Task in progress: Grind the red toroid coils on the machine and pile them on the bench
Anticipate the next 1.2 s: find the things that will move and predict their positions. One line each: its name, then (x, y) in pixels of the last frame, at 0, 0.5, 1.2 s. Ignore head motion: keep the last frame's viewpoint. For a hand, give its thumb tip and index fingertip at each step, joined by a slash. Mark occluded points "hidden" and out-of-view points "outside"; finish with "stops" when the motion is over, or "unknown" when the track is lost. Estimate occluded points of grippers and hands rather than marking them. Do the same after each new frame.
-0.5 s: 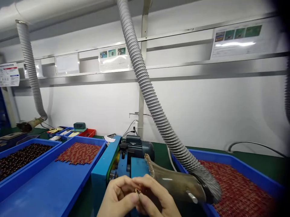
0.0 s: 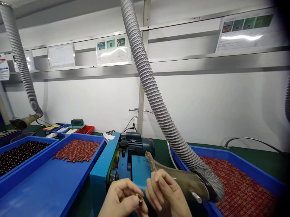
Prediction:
right hand: (157, 176)/(150, 184) (145, 180)/(143, 194) (141, 188)/(135, 194)

